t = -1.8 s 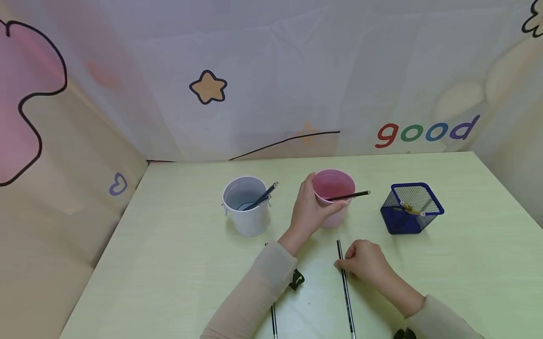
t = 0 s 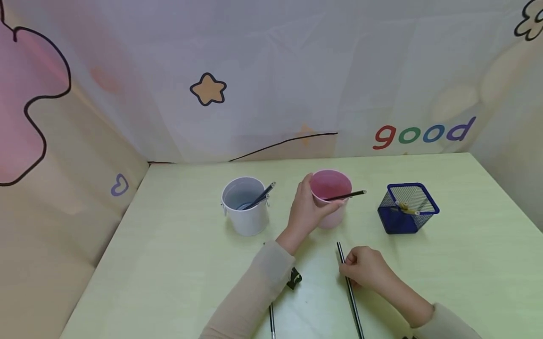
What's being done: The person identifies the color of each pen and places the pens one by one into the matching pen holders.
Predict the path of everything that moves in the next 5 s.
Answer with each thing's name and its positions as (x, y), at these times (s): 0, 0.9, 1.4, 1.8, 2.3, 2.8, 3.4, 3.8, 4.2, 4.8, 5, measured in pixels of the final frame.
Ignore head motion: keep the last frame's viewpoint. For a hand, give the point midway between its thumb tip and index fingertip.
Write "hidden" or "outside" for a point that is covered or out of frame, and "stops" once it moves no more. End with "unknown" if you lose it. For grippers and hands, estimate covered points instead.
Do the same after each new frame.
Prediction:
black pencil: (350, 293) (358, 277) (362, 260) (362, 243) (371, 218) (381, 206) (377, 203) (367, 203) (360, 201) (347, 198) (345, 197)
right hand: (342, 264) (352, 247) (358, 236) (365, 224) (376, 210) (384, 202) (382, 200) (371, 200) (366, 201) (351, 196) (349, 195)

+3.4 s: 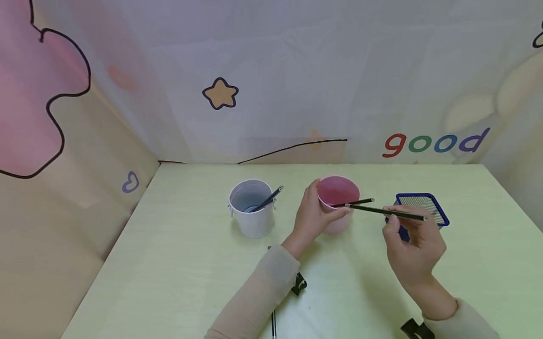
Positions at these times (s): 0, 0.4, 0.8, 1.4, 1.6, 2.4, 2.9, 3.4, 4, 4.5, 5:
black pencil: (385, 212) (374, 211) (367, 209) (354, 205) (352, 204) (350, 204) stops
right hand: (390, 209) (379, 209) (373, 209) (358, 203) (356, 202) (355, 205) (360, 204) (355, 200) (350, 198) (344, 198) (342, 197)

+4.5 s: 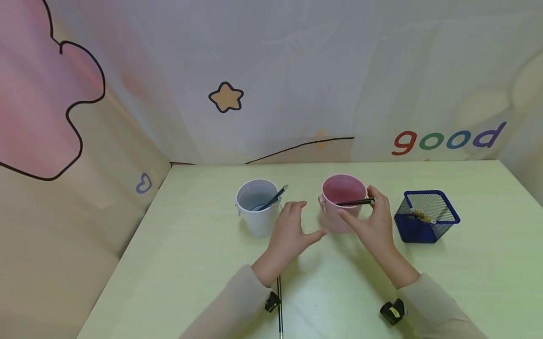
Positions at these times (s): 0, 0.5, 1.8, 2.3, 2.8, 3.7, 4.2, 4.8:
left hand: (315, 212) (292, 223) (282, 252) (281, 254) (279, 256) (279, 256) (280, 256) (283, 252)

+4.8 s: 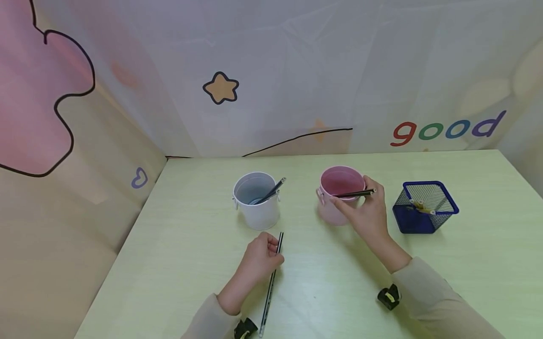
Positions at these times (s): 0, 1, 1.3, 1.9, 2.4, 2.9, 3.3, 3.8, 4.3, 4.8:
black pencil: (271, 284) (278, 274) (281, 271) (285, 258) (284, 244) (291, 230) (293, 220) (290, 203) (297, 192) (312, 188)
left hand: (282, 246) (285, 241) (286, 240) (283, 233) (278, 227) (284, 218) (287, 209) (283, 198) (288, 188) (302, 185)

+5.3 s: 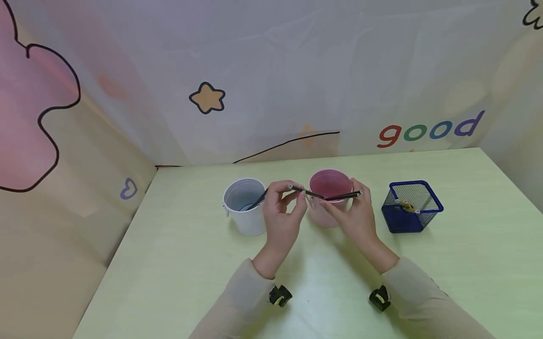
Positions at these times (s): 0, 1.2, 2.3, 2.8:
black pencil: (308, 192) (314, 191) (321, 193) hidden
left hand: (302, 190) (312, 188) (319, 194) unknown

